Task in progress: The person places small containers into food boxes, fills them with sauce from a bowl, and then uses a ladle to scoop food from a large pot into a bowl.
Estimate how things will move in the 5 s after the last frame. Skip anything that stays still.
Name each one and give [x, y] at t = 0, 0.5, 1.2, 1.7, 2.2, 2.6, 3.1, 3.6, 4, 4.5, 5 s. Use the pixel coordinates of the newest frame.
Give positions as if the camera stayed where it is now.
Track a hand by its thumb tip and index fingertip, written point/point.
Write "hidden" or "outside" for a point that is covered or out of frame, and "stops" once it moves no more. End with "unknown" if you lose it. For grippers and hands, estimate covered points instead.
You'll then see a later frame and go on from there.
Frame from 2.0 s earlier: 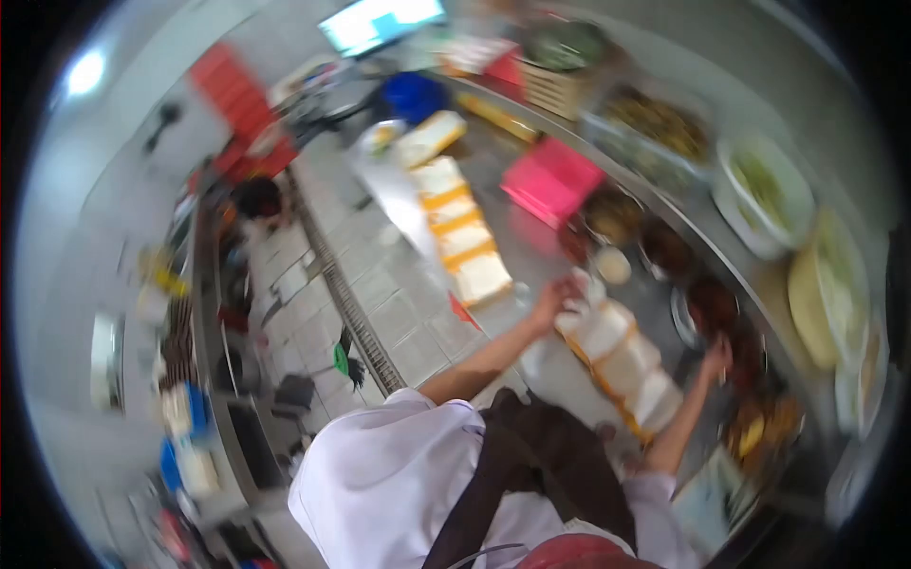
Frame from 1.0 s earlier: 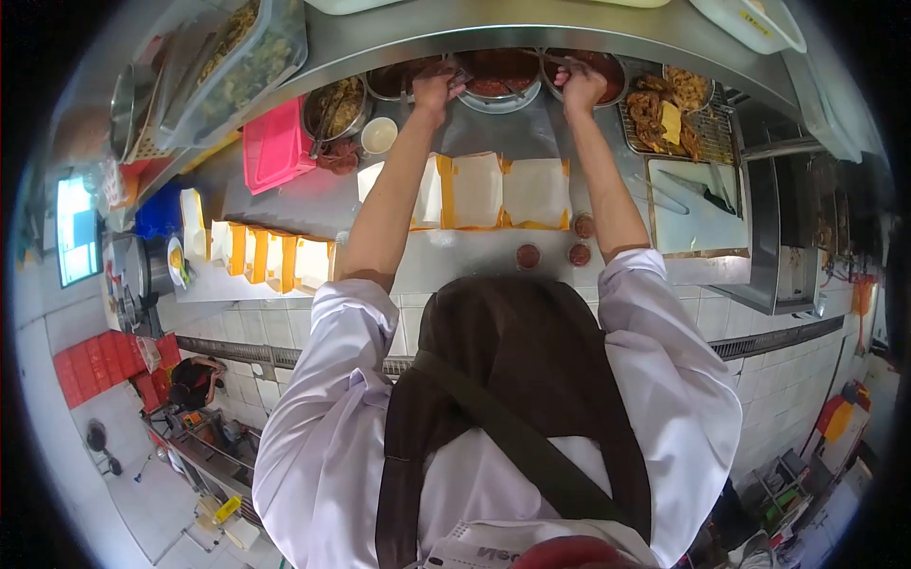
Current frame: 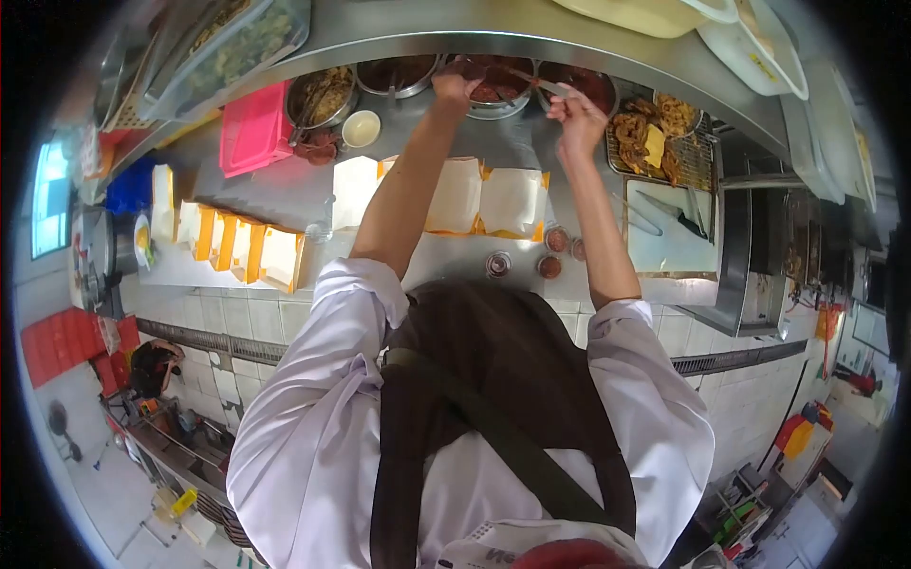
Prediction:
small clear plastic sauce cup: [468, 71] [468, 71] [447, 73] [451, 73] [459, 74] [460, 74] [448, 79] [490, 195] [494, 245] [494, 299] [491, 306]
metal sauce spoon: [534, 81] [512, 91] [538, 81] [554, 80] [508, 93] [507, 96] [542, 79] [523, 88] [523, 88] hidden hidden
left hand: [467, 56]/[464, 46] [452, 59]/[467, 51] [428, 66]/[446, 59] [435, 66]/[451, 59] [446, 65]/[461, 56] [446, 67]/[461, 57] [432, 75]/[450, 66] [474, 179]/[496, 177] [488, 232]/[504, 227] [497, 290]/[508, 280] [487, 290]/[503, 284]
right hand: [569, 89]/[562, 81] [542, 108]/[533, 96] [542, 78]/[535, 75] [578, 90]/[572, 83] [539, 108]/[532, 96] [536, 114]/[531, 103] [572, 94]/[566, 85] [533, 164]/[513, 160] [504, 251]/[520, 227] [509, 297]/[506, 287] [506, 301]/[500, 290]

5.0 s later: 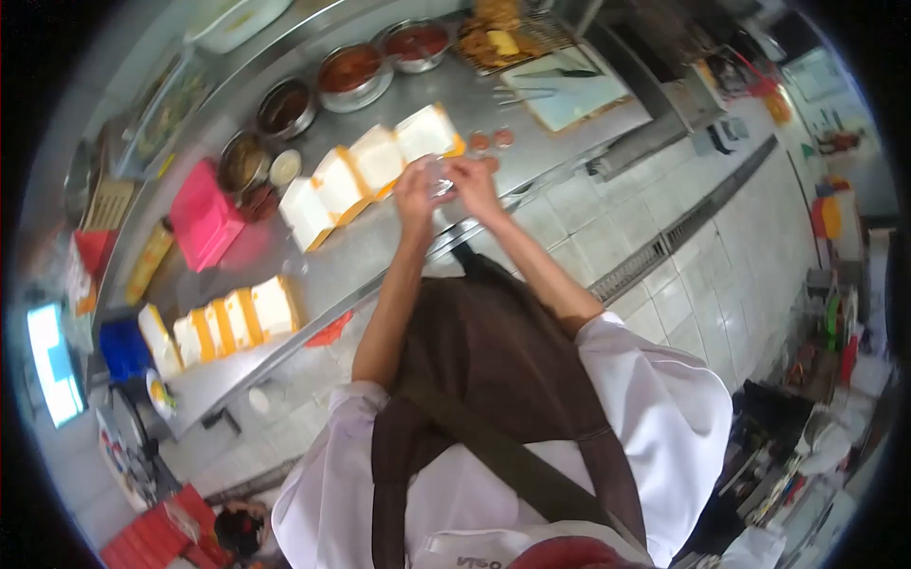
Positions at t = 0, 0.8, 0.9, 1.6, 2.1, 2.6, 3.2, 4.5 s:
small clear plastic sauce cup: [437, 176] [450, 182] [456, 183] [409, 215] [418, 191] hidden hidden hidden
left hand: [421, 160]/[434, 155] [444, 161]/[454, 156] [451, 162]/[458, 156] [398, 205]/[404, 204] [411, 184]/[403, 186] [479, 338]/[453, 329] [791, 365]/[794, 367] [812, 343]/[810, 344]
right hand: [445, 163]/[436, 163] [457, 166]/[449, 158] [460, 164]/[455, 160] [427, 221]/[431, 210] [486, 185]/[482, 170] [473, 302]/[447, 300] [664, 397]/[654, 403] [783, 383]/[777, 386]

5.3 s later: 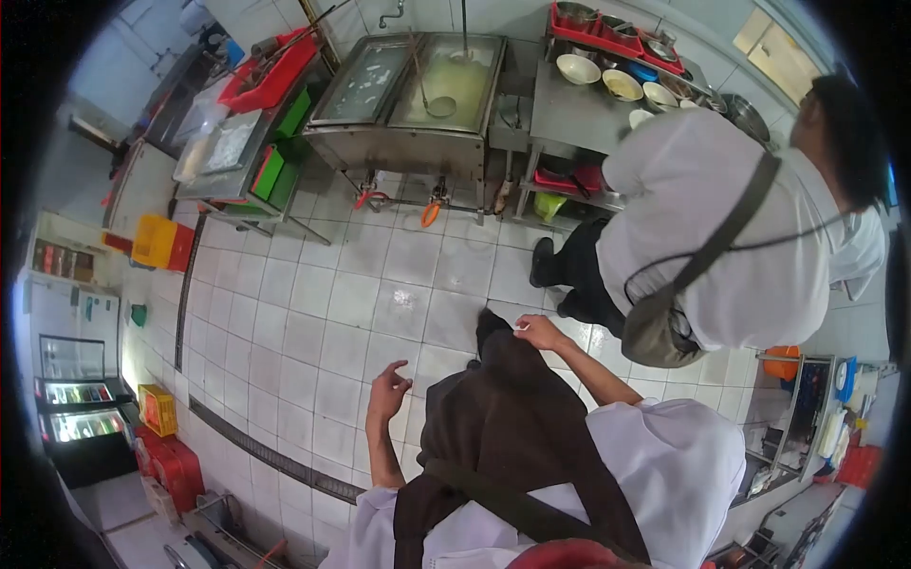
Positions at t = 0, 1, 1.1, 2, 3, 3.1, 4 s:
long-handled metal strainer ladle: [464, 51] [436, 7] outside outside outside outside outside
left hand: [411, 380]/[407, 362] [322, 223]/[322, 218] [320, 222]/[321, 218] [322, 193]/[326, 188] [369, 139]/[379, 133] [370, 138]/[380, 132] [460, 67]/[457, 66]
right hand: [516, 331]/[517, 323] outside outside outside/[477, 5] [460, 7]/[467, 24] [459, 8]/[467, 24] [436, 72]/[443, 67]

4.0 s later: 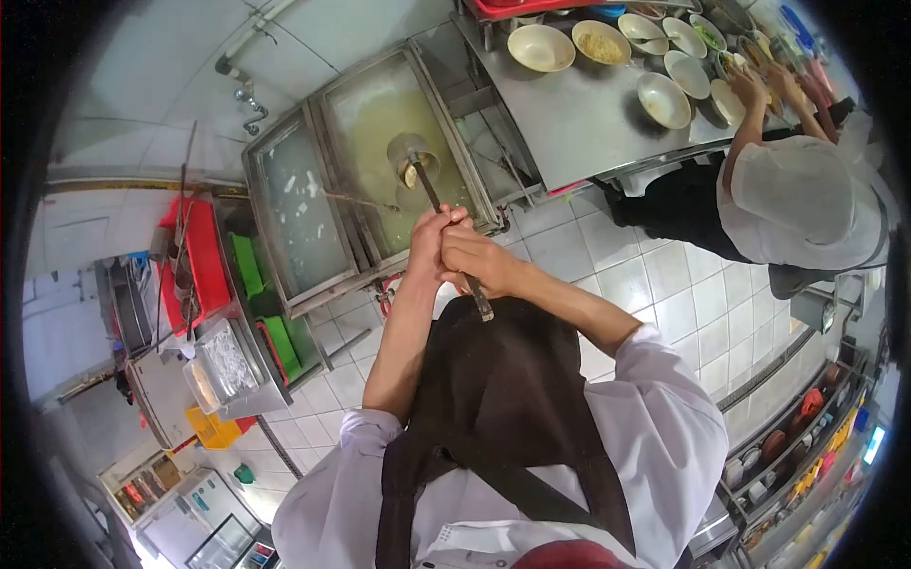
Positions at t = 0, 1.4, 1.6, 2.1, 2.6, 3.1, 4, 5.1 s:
long-handled metal strainer ladle: [411, 159] [386, 366] [423, 373] [388, 276] [399, 311] [419, 322] [365, 405] [406, 198]
left hand: [450, 207]/[445, 208] [384, 323]/[376, 301] [412, 313]/[405, 279] [340, 167]/[341, 171] [298, 192]/[324, 207] [299, 205]/[327, 217] [282, 280]/[306, 271] [289, 135]/[296, 143]
right hand: [450, 273]/[456, 264] [398, 303]/[417, 309] [380, 303]/[388, 313] [524, 378]/[517, 381] [565, 377]/[560, 382] [573, 376]/[569, 381] [568, 369]/[565, 377] [594, 361]/[591, 364]

